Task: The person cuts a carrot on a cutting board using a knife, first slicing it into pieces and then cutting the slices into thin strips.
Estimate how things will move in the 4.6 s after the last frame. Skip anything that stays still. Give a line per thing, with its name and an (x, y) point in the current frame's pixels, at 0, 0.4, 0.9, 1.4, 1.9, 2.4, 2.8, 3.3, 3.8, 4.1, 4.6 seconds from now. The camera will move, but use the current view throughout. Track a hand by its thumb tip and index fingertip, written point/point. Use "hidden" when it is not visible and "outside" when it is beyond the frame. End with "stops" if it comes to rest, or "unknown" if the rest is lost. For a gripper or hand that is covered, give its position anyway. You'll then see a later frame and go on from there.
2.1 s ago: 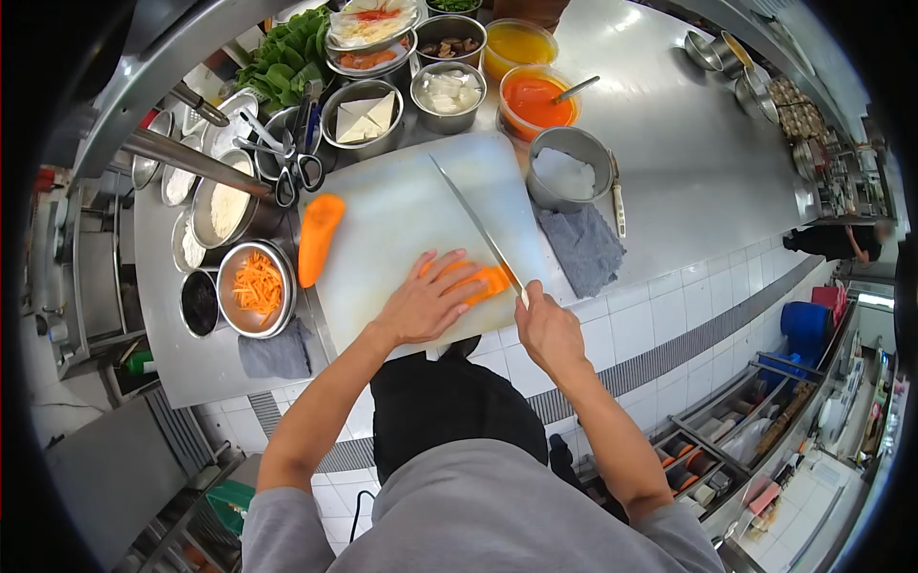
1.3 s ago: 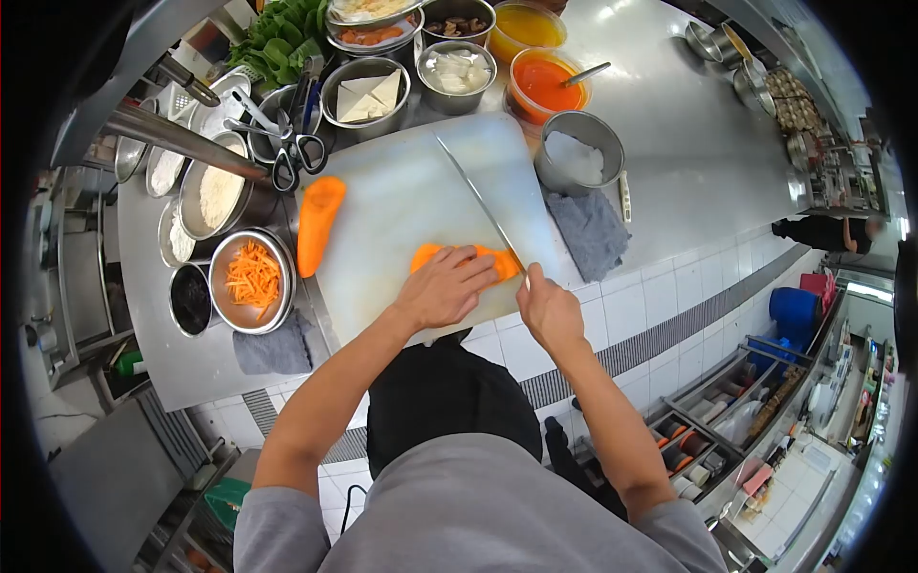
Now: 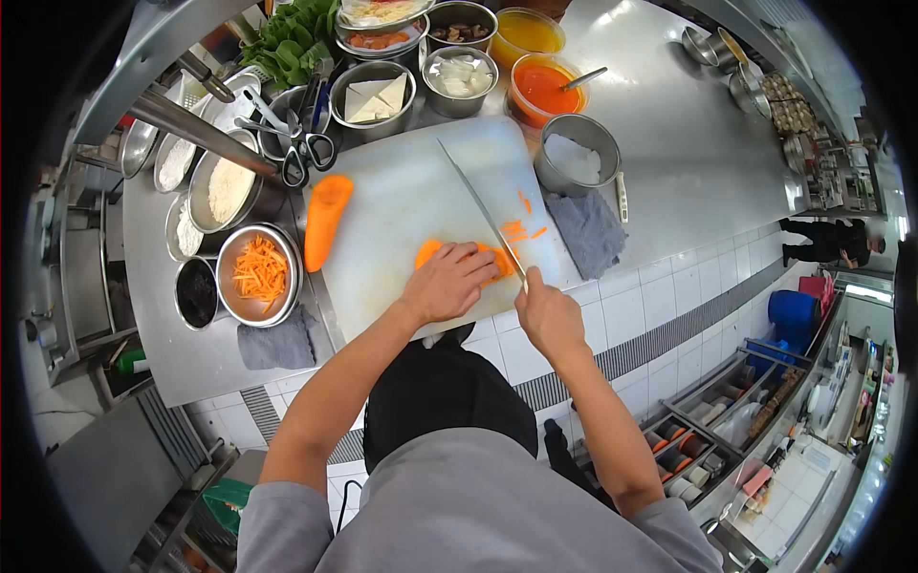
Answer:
left hand: (476, 285)/(495, 269) (475, 284)/(493, 268) (470, 278)/(484, 264) (470, 281)/(484, 267) (467, 279)/(483, 265) (468, 279)/(480, 266) (461, 281)/(475, 267) stops
right hand: (522, 290)/(533, 282) (520, 300)/(532, 293) (513, 286)/(525, 279) (511, 296)/(525, 289) (505, 281)/(517, 274) (499, 282)/(513, 273) (506, 297)/(519, 290) (497, 283)/(510, 278) (500, 300)/(514, 293) (493, 286)/(507, 281) (493, 286)/(506, 280)

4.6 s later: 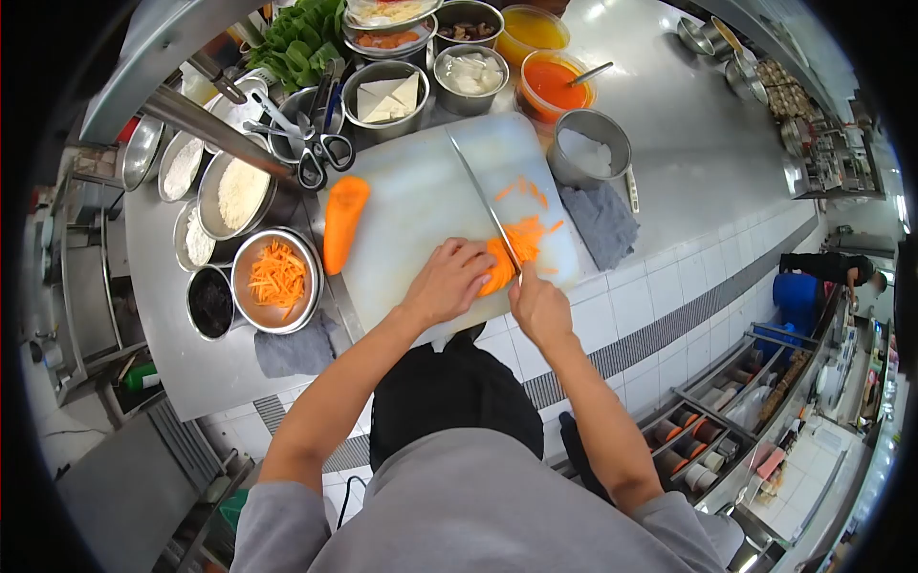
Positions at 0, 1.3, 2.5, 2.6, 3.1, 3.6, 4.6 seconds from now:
right hand: (515, 281)/(527, 274) (512, 286)/(526, 279) (505, 294)/(519, 289) (504, 288)/(517, 283) (504, 289)/(519, 284) (504, 295)/(517, 289) (502, 297)/(518, 288)

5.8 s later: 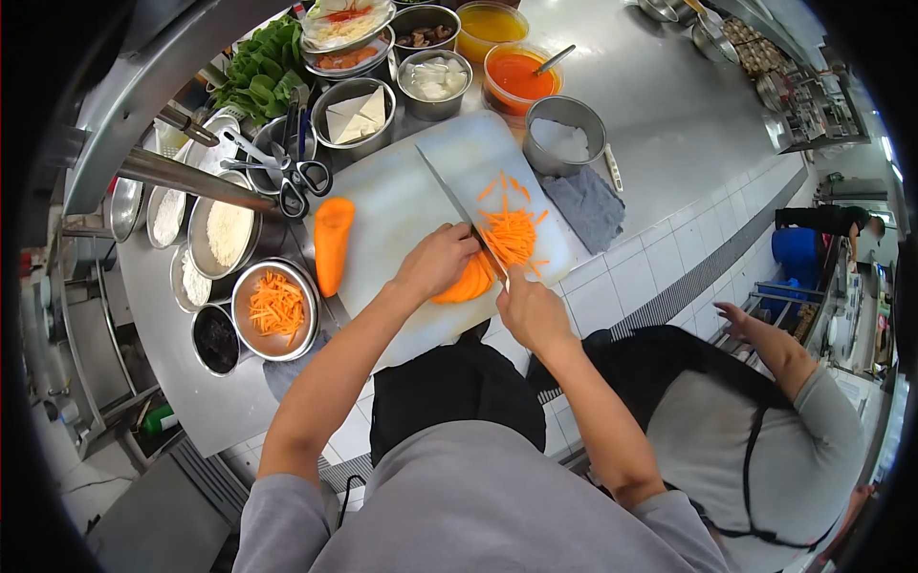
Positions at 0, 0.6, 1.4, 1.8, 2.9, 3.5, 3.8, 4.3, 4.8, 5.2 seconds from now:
long kitchen knife: (465, 216) (475, 220) (460, 222) (457, 221) (457, 231) (455, 231) (452, 227) (453, 226) (449, 226) (445, 225)
left hand: (465, 252)/(476, 248) (437, 258)/(453, 248) (431, 283)/(461, 268) (431, 283)/(460, 267) (435, 281)/(462, 267) (433, 280)/(465, 266) (436, 280)/(466, 265) (436, 282)/(460, 267) stops
right hand: (502, 290)/(515, 281) (511, 290)/(524, 280) (492, 294)/(504, 288) (487, 295)/(500, 286) (488, 303)/(504, 294) (487, 301)/(499, 296) (483, 296)/(493, 291) (480, 294)/(494, 289) (476, 297)/(488, 290) (474, 297)/(485, 292)

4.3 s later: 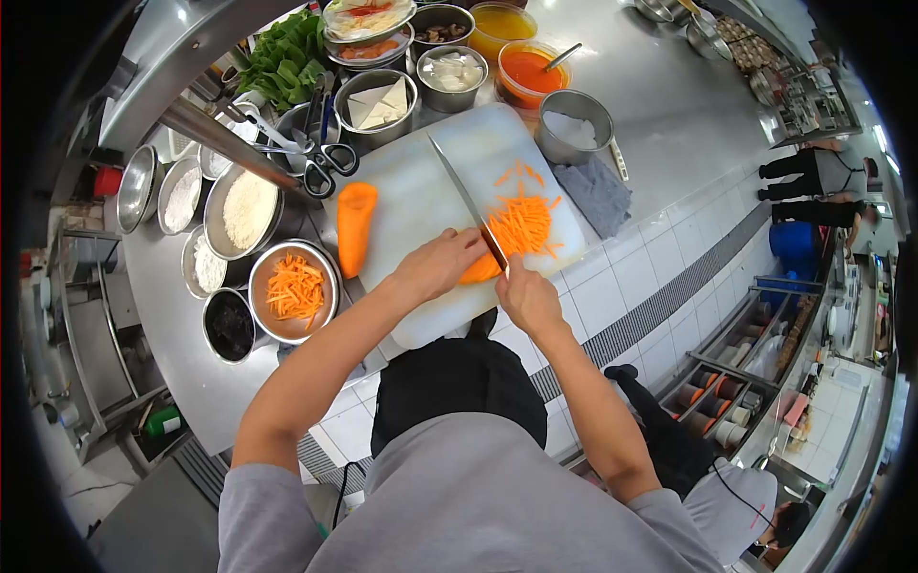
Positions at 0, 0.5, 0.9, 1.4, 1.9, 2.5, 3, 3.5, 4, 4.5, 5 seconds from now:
long kitchen knife: (473, 209) (469, 210) (466, 208) (466, 209) (465, 212) (462, 209) (463, 221) stops
left hand: (458, 262)/(482, 248) (459, 263)/(480, 251) (456, 261)/(480, 247) (458, 265)/(476, 249) (456, 262)/(475, 247) (455, 265)/(473, 252) (451, 265)/(462, 254) stops
right hand: (501, 274)/(514, 269) (497, 277)/(508, 271) (495, 277)/(506, 272) (494, 277)/(506, 273) (488, 280)/(502, 274) (494, 282)/(506, 276) (496, 295)/(508, 287) (489, 291)/(499, 285) (481, 283)/(492, 278) (488, 300)/(502, 291) (486, 296)/(497, 292)

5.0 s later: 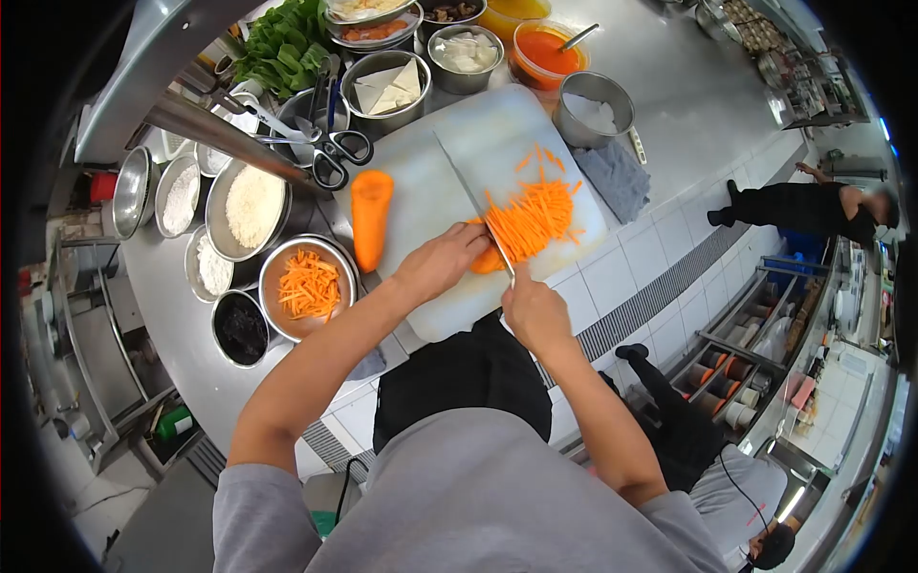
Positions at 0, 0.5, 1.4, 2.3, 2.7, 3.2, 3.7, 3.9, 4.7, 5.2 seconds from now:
long kitchen knife: (478, 206) (470, 197) (470, 199) (470, 201) (465, 208) (463, 204) (461, 202) (463, 216) (454, 207) (451, 206)
right hand: (510, 286)/(521, 282) (500, 274)/(511, 270) (503, 276)/(515, 270) (501, 277)/(513, 269) (501, 280)/(511, 273) (498, 274)/(509, 269) (494, 272)/(507, 265) (501, 288)/(512, 280) (489, 279)/(501, 273) (488, 277)/(501, 270)

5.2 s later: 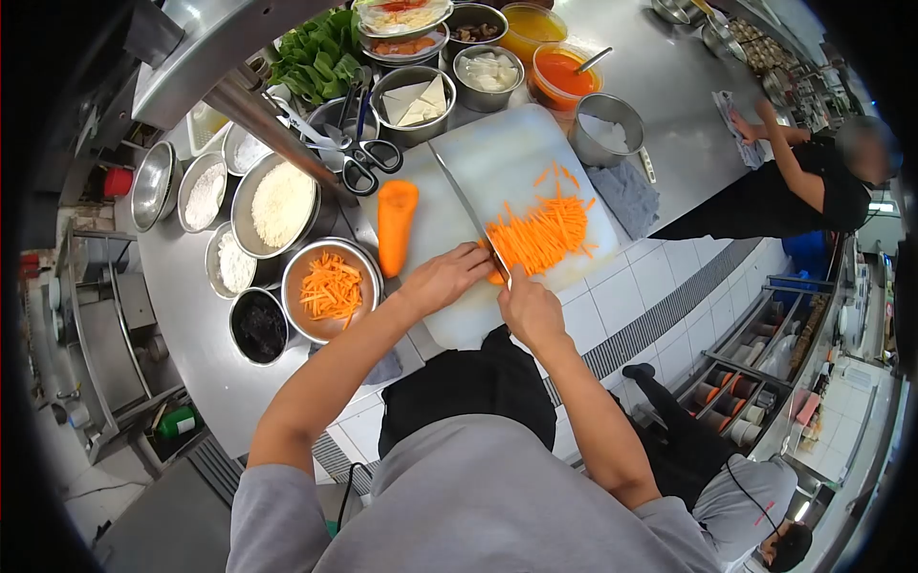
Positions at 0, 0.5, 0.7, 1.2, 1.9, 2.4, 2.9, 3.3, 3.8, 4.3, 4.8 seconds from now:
long kitchen knife: (473, 218) (477, 231) (475, 224) (474, 217) (479, 232) (474, 228) (475, 228) (478, 241) (478, 236) (473, 230) (474, 237)
left hand: (472, 274)/(490, 262) (467, 275)/(484, 265) (471, 273)/(487, 264) (469, 278)/(492, 271) (471, 279)/(486, 269) (475, 269)/(483, 256) (486, 286)/(490, 276) (479, 289)/(486, 281) stops
right hand: (506, 287)/(518, 281) (503, 302)/(515, 296) (503, 297)/(516, 291) (510, 288)/(522, 281) (511, 309)/(522, 299) (504, 300)/(514, 293) (506, 298)/(515, 287) (510, 314)/(522, 303) (508, 311)/(517, 303) (510, 302)/(519, 291) (501, 309)/(512, 299)

